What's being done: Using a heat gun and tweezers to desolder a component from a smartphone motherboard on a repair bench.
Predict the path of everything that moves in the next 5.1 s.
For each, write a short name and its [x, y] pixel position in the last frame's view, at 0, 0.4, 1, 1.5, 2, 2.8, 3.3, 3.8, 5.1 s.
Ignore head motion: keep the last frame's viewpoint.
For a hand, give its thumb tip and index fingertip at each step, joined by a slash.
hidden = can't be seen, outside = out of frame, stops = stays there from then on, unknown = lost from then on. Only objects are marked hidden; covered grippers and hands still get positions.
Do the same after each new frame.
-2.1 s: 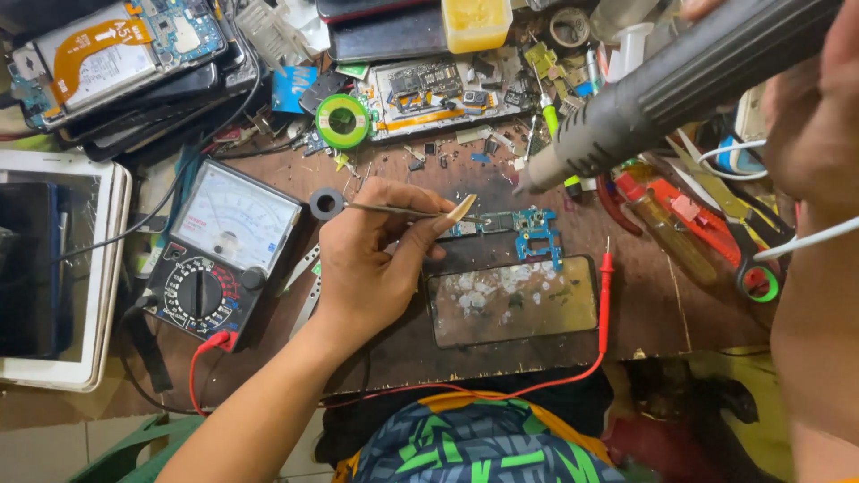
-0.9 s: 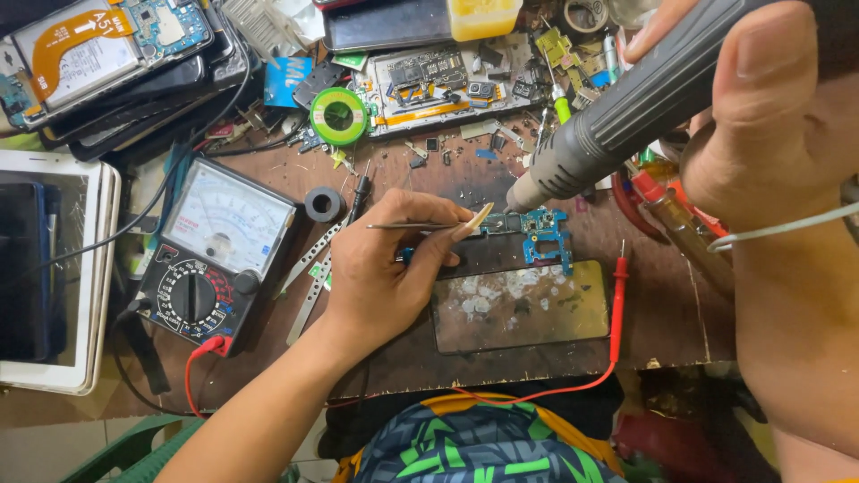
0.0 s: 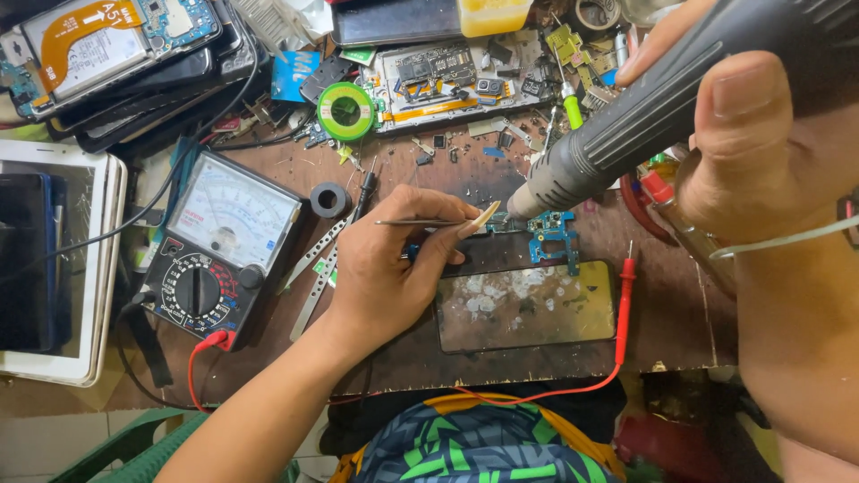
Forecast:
right hand: [725, 61]/[641, 89] [722, 58]/[641, 89] [711, 65]/[639, 90] [708, 67]/[643, 93] [715, 63]/[640, 89] [725, 60]/[643, 89] [721, 64]/[648, 85] [729, 61]/[645, 82] [735, 63]/[650, 82]

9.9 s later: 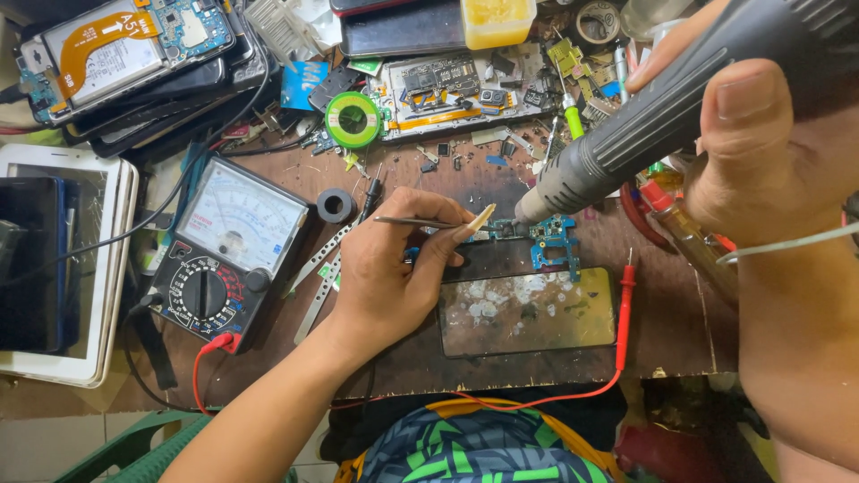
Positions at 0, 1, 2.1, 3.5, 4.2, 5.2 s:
right hand: [723, 68]/[656, 100] [721, 70]/[656, 104] [716, 72]/[652, 99] [704, 75]/[646, 100] [698, 82]/[646, 97] [720, 75]/[645, 95]

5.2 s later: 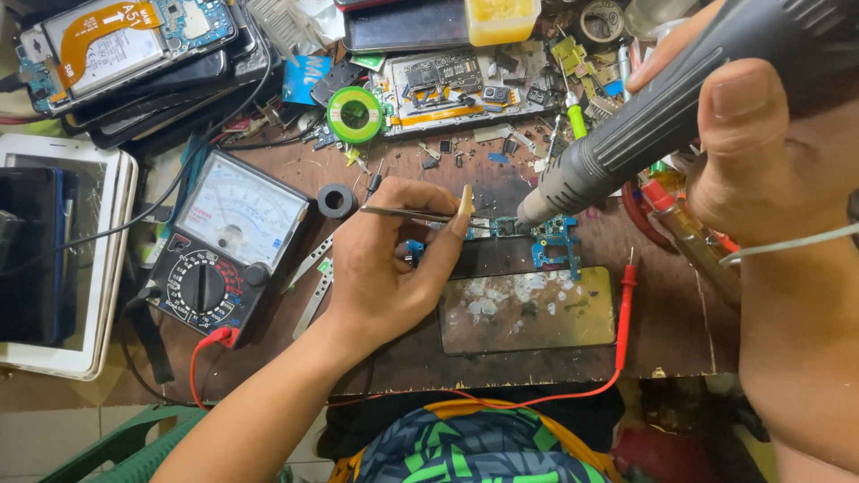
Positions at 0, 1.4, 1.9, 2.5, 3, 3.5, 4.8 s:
right hand: [725, 70]/[648, 92] [742, 80]/[660, 104] [733, 83]/[659, 110] [749, 71]/[659, 98] [729, 87]/[655, 102] [734, 76]/[663, 106] [762, 62]/[662, 88]

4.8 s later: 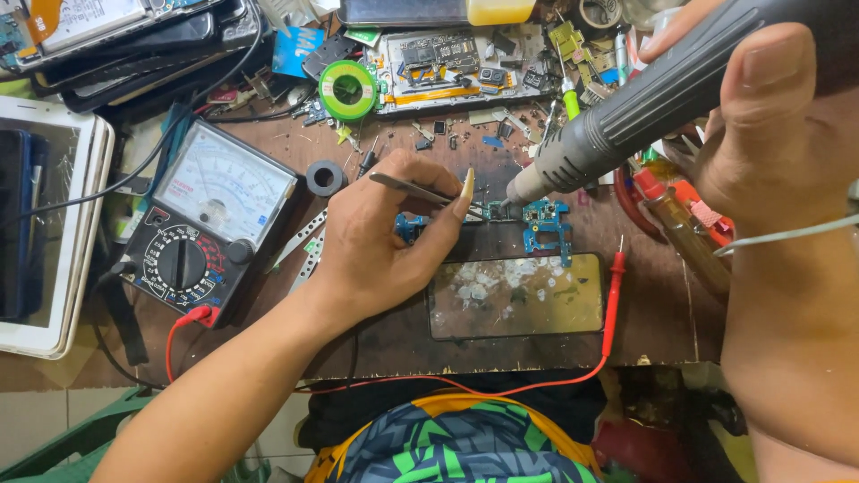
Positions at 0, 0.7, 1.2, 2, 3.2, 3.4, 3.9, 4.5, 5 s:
dark gray heat gun: [668, 87] [663, 94] [659, 94] [668, 95] [673, 87] [671, 86] [660, 92] [697, 88] [738, 45]
metal tweezers: [425, 195] [425, 194] [425, 195] [427, 197] [428, 195] [426, 195] [425, 195] [423, 196] [339, 216]
left hand: [461, 200]/[451, 193] [462, 201]/[451, 191] [462, 202]/[451, 193] [464, 204]/[452, 193] [465, 202]/[454, 191] [463, 202]/[454, 192] [464, 202]/[453, 192] [462, 199]/[450, 188] [320, 192]/[373, 171]
right hand: [763, 36]/[658, 71] [748, 53]/[651, 77] [753, 48]/[651, 80] [757, 50]/[654, 82] [768, 35]/[672, 65] [767, 33]/[659, 69] [746, 48]/[653, 74] [836, 16]/[699, 61] outside

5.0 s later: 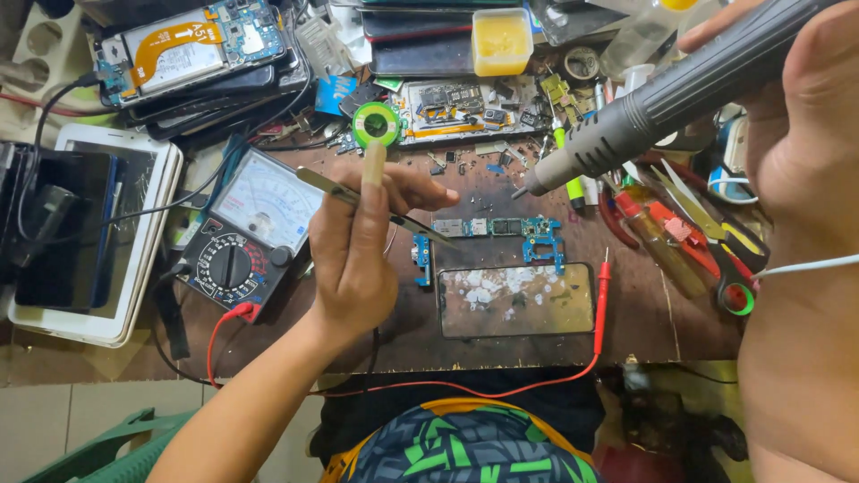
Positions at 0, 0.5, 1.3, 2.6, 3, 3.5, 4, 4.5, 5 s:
dark gray heat gun: [685, 91] [752, 83] [751, 51] [673, 92] [659, 112] [643, 132] [638, 134] [634, 137] [623, 144]
metal tweezers: [383, 212] [608, 48] [635, 96] [410, 161] [425, 198] [427, 201] [439, 204] [431, 194] [434, 194]
left hand: [371, 191]/[409, 179] [670, 174]/[619, 91] [691, 148]/[644, 103] [432, 159]/[491, 145] [438, 199]/[456, 208] [450, 199]/[448, 189] [464, 207]/[455, 197] [455, 194]/[441, 187] [461, 194]/[444, 188]
right hand: [823, 24]/[716, 47] [841, 59]/outside unknown

